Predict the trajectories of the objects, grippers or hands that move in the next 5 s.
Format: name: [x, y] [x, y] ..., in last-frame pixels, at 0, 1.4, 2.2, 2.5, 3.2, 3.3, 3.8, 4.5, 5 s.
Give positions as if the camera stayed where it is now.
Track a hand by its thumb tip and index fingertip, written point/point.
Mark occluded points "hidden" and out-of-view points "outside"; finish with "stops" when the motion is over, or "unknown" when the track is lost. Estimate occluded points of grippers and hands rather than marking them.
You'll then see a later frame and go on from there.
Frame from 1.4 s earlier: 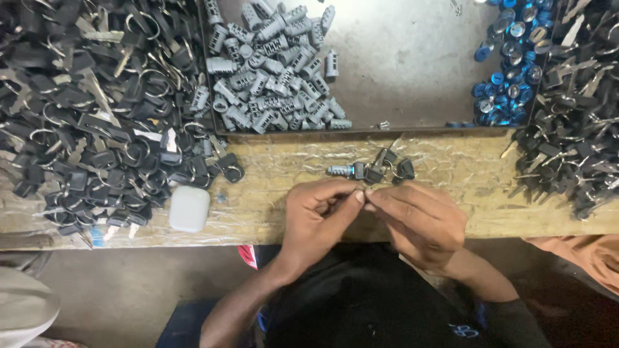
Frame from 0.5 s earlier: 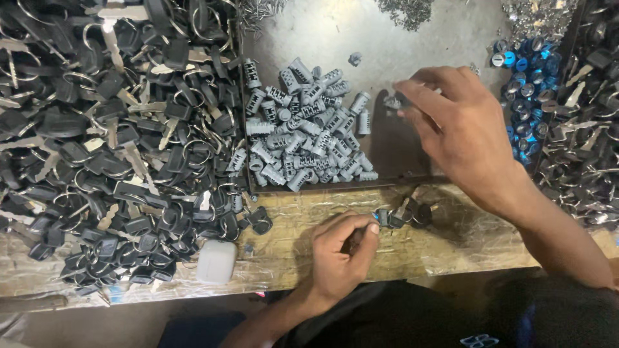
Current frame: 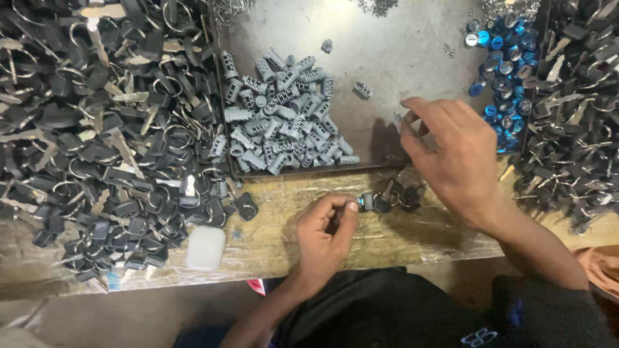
grey slotted lock cylinder: hidden [387, 240] [394, 231] [412, 242] [368, 243] [352, 236] [343, 227] [374, 288] [370, 260]
round blue lock cap: hidden hidden [480, 93] [480, 93] [480, 93] [480, 93] [450, 109] [392, 279] [377, 257]
left hand: [353, 206]/[355, 208] [380, 238]/[373, 235] [382, 230]/[381, 224] [396, 236]/[398, 228] [351, 239]/[350, 230] [341, 230]/[342, 223] [336, 227]/[338, 220] [369, 278]/[362, 271] [374, 243]/[382, 238]
right hand: [399, 134]/[397, 108] [400, 235]/[383, 224] [391, 227]/[380, 211] [404, 236]/[397, 218] [471, 159]/[470, 150] [474, 121]/[483, 104] [435, 124]/[447, 112] [383, 283]/[390, 272] [364, 264]/[375, 251]

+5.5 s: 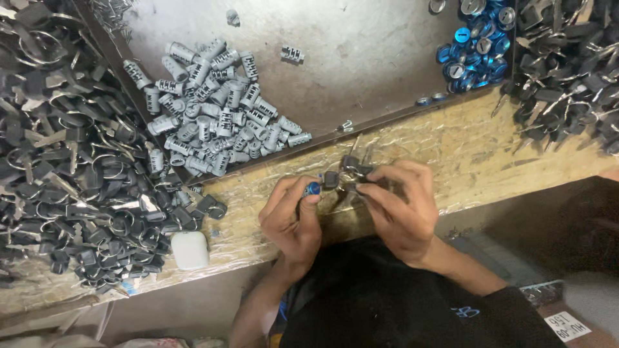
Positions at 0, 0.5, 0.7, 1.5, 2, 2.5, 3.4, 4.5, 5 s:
bunch of black-headed keys on a ring: [350, 174] [392, 211] [369, 220] [386, 163] [375, 156] stops
grey slotted lock cylinder: [309, 191] [323, 213] [331, 218] [395, 167] stops
round blue lock cap: [313, 189] [330, 212] [336, 214] [390, 170] [383, 172] stops
left hand: [315, 189]/[313, 177] [333, 209]/[333, 193] [328, 212]/[334, 201] [360, 198]/[370, 166] [339, 181]/[336, 174] [341, 187]/[344, 180] [356, 195]/[361, 195] [336, 174]/[337, 179] [352, 180]/[350, 183]
right hand: [360, 196]/[360, 183] [372, 209]/[371, 195] [372, 223]/[372, 211] [431, 34]/[428, 21] outside [373, 154]/[366, 144] [376, 203]/[376, 196] [309, 15]/[300, 3] outside

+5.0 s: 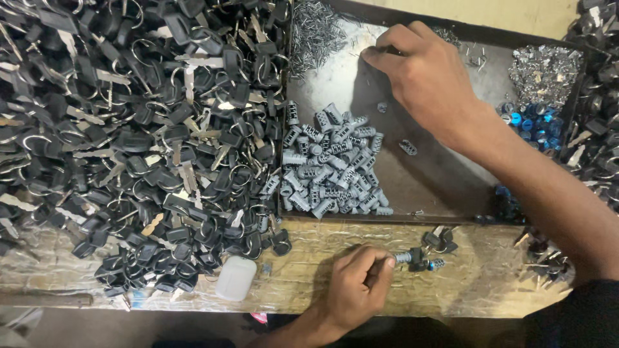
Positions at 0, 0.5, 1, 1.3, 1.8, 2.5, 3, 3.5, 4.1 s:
left hand: [392, 262]/[387, 263] [389, 256]/[385, 256] [371, 243]/[370, 253] [381, 267]/[390, 264] [380, 279]/[382, 281] [381, 282]/[386, 284] [377, 281]/[383, 280] [375, 292]/[384, 290] [377, 285]/[381, 283]
right hand: [390, 71]/[370, 60] [381, 68]/[377, 64] [404, 219]/[417, 210] [398, 280]/[412, 276] [411, 296]/[424, 293] [399, 293]/[415, 293] [394, 293]/[408, 291] [389, 297]/[405, 297] [390, 292]/[393, 280]

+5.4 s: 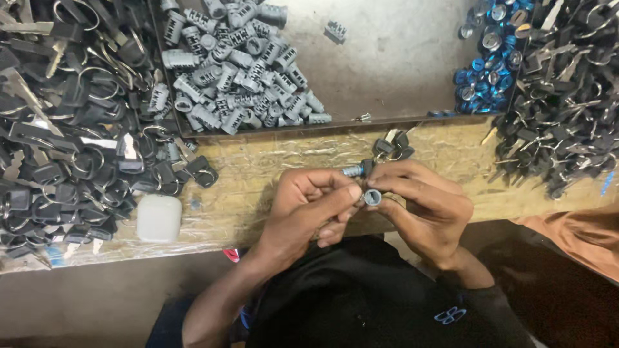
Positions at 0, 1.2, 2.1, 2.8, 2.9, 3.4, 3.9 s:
bunch of black-headed keys on a ring: [385, 155] [385, 155] [385, 155] [385, 155] [385, 155] [385, 155] [431, 165]
grey slotted lock cylinder: [396, 174] [396, 174] [396, 174] [396, 174] [396, 174] [396, 174] [415, 172]
grey slotted lock cylinder: [372, 198] [334, 198] [330, 182] [365, 235] [361, 248] [352, 211] [330, 188]
round blue lock cap: [387, 176] [387, 176] [387, 176] [387, 176] [387, 176] [387, 176] [416, 164]
round blue lock cap: hidden hidden [424, 55] [371, 226] [368, 240] [353, 210] [334, 190]
left hand: [354, 190]/[361, 201] [325, 193]/[328, 185] [324, 184]/[327, 176] [360, 228]/[360, 224] [362, 238]/[357, 231] [358, 210]/[362, 204] [336, 193]/[336, 183]
right hand: [373, 199]/[377, 181] [398, 183]/[403, 171] [445, 57]/[450, 38] [376, 227]/[381, 215] [373, 241]/[377, 228] [365, 226]/[366, 215] [450, 194]/[443, 179]

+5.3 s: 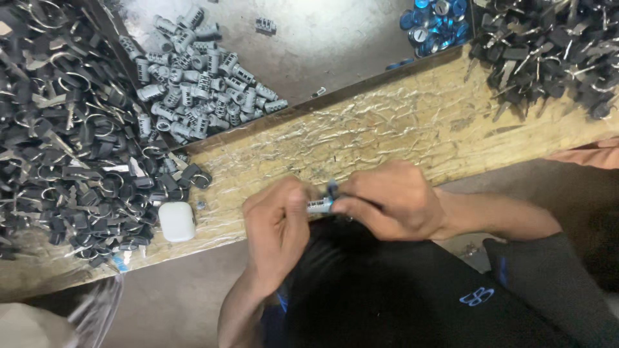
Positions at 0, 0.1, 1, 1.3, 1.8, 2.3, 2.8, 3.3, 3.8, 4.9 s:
bunch of black-headed keys on a ring: [343, 198] [348, 197] [343, 134] [332, 134] stops
grey slotted lock cylinder: [316, 206] [323, 180] [387, 114] stops
round blue lock cap: [327, 204] [339, 180] [376, 116] stops
left hand: [299, 183]/[311, 201] [266, 193]/[300, 163] [339, 158]/[315, 134] [289, 154]/[291, 151] [340, 172]/[359, 166] [297, 164]/[305, 161] [303, 155]/[302, 158] [301, 154]/[298, 155] [297, 150]/[298, 151] [296, 149]/[297, 152]
right hand: [338, 208]/[346, 198] [347, 167]/[347, 186] outside outside [334, 174]/[334, 159] [326, 164]/[314, 154] outside outside outside outside

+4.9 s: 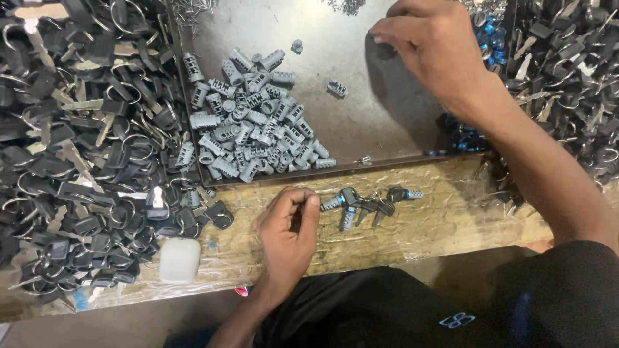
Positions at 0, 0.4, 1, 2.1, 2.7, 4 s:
bunch of black-headed keys on a ring: [371, 203] [371, 203] [371, 203] [371, 203] [371, 203] [353, 202]
left hand: [314, 197]/[313, 200] [316, 196]/[319, 198] [368, 234]/[365, 228] [350, 228]/[354, 229] [331, 217]/[341, 215] [330, 208]/[329, 207]
right hand: [387, 34]/[382, 33] [389, 90]/[389, 95] [381, 232]/[390, 226] [365, 226]/[378, 214] [411, 22]/[411, 13] [368, 197]/[370, 190]

